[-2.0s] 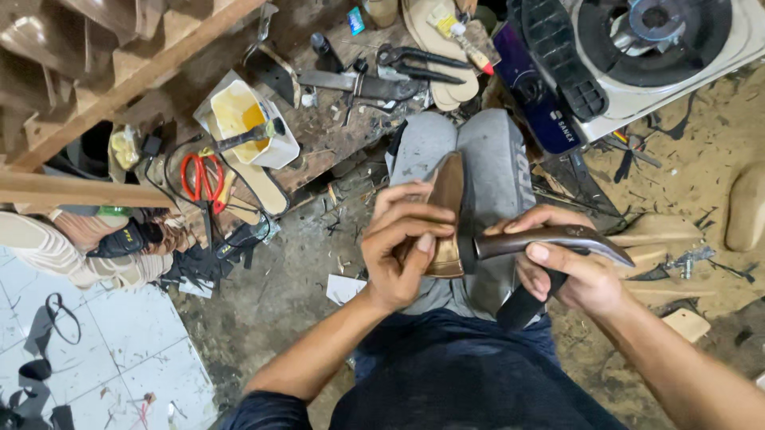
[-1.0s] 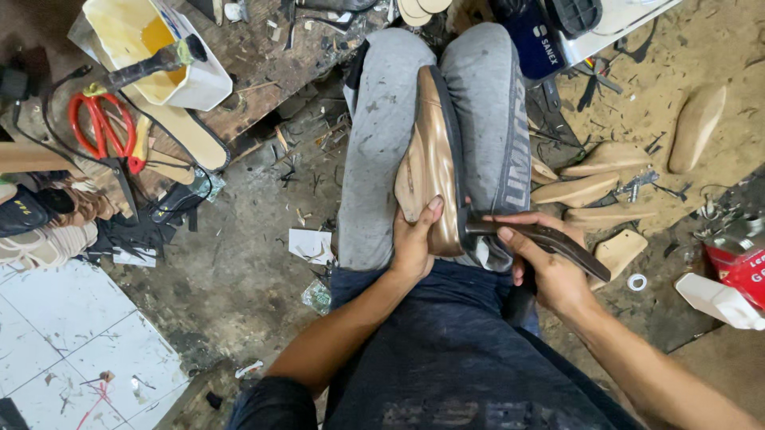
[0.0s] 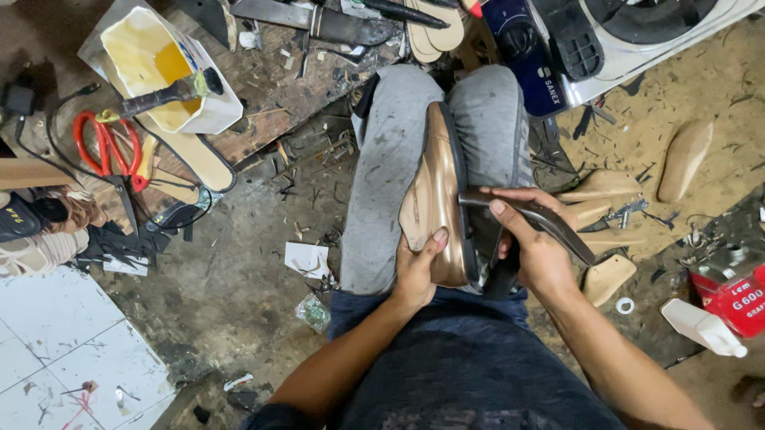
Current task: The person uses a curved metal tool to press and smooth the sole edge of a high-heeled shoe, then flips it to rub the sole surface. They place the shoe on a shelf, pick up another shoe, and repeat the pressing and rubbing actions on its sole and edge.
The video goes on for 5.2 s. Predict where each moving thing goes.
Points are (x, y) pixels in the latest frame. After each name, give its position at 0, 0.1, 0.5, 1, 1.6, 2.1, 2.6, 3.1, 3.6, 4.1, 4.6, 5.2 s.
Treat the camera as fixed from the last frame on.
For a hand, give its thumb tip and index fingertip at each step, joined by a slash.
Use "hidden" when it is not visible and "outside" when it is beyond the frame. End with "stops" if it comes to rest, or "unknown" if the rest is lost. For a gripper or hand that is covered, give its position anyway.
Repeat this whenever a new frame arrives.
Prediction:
bronze shoe with black sole: (439, 197) (439, 198) (444, 199) (443, 202) (446, 209) (456, 133) (455, 140) (459, 136) (451, 128) (450, 106) (444, 113) (446, 124)
curved metal hammer with black handle: (528, 215) (527, 206) (536, 174) (533, 135) (551, 172) (602, 178) (595, 197) (565, 193) (539, 170) (693, 97) (647, 176) (629, 132)
left hand: (442, 236)/(432, 211) (443, 235)/(433, 209) (446, 237)/(438, 213) (447, 237)/(439, 211) (430, 239)/(421, 203) (396, 103)/(375, 77) (399, 117)/(376, 94) (411, 117)/(382, 96) (412, 114)/(383, 91) (377, 98)/(355, 81) (364, 100)/(348, 76) (376, 108)/(358, 88)
right hand: (496, 205)/(494, 198) (496, 196)/(495, 189) (486, 167)/(486, 155) (475, 134)/(477, 125) (548, 140)/(529, 135) (556, 169)/(557, 149) (542, 185)/(537, 168) (508, 173)/(507, 153) (485, 158)/(481, 132) (649, 142)/(631, 107) (603, 152)/(617, 143) (559, 134)/(555, 104)

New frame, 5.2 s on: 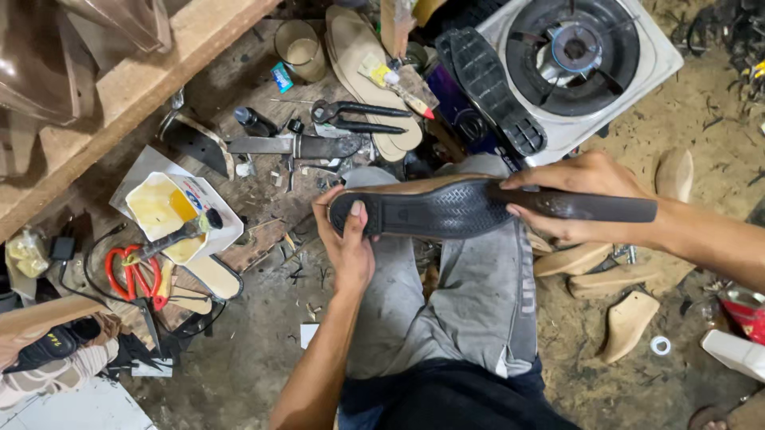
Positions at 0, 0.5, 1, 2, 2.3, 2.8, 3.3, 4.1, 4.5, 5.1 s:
bronze shoe with black sole: (421, 209) (420, 208) (423, 208) (415, 196) (433, 195) (433, 194) (428, 198) (429, 201) (442, 200) (447, 200)
curved metal hammer with black handle: (574, 205) (592, 226) (585, 244) (474, 246) outside (582, 316) (542, 241) (627, 261) (723, 382) (680, 429)
left hand: (356, 207)/(339, 190) (352, 198)/(340, 179) (354, 201)/(337, 185) (374, 190)/(351, 177) (372, 191)/(352, 179) (368, 191)/(349, 178) (362, 194)/(345, 180) (363, 196)/(345, 181) (344, 195)/(357, 179) (341, 199)/(365, 179)
right hand: (515, 213)/(505, 188) (519, 226)/(506, 203) (526, 244)/(517, 223) (431, 228)/(446, 212) (568, 376)/(547, 319) (500, 283)/(493, 266) (499, 246)/(505, 228) (547, 238)/(542, 246) (707, 368)/(663, 302) (577, 361)/(524, 325)

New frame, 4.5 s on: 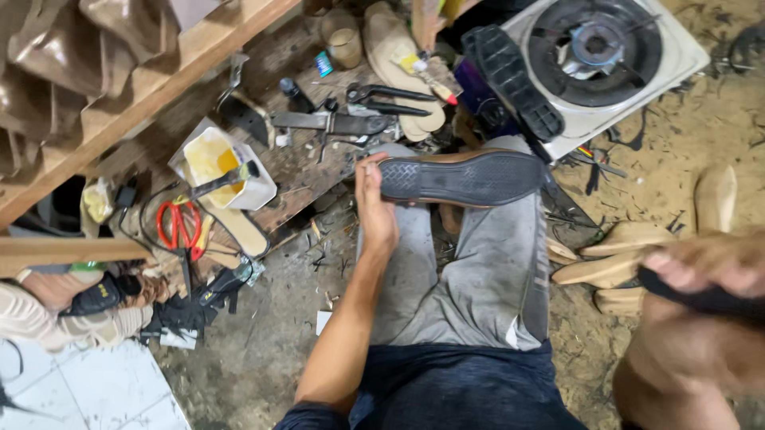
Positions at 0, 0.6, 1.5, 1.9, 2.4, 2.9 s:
bronze shoe with black sole: (459, 178) (464, 180) (463, 180) (462, 181) (452, 192) (451, 233)
curved metal hammer with black handle: (711, 299) (643, 291) (494, 225) (587, 221) (536, 343) (486, 376)
left hand: (368, 166)/(381, 155) (365, 173)/(389, 158) (393, 165)/(390, 164) (390, 158)/(390, 157) (349, 179)/(377, 171) (463, 265)/(470, 234)
right hand: (712, 318)/(670, 261) (570, 291)/(523, 265) (500, 250)/(502, 238) (559, 247)/(560, 255) (556, 327)/(552, 315) (522, 255)/(502, 221)

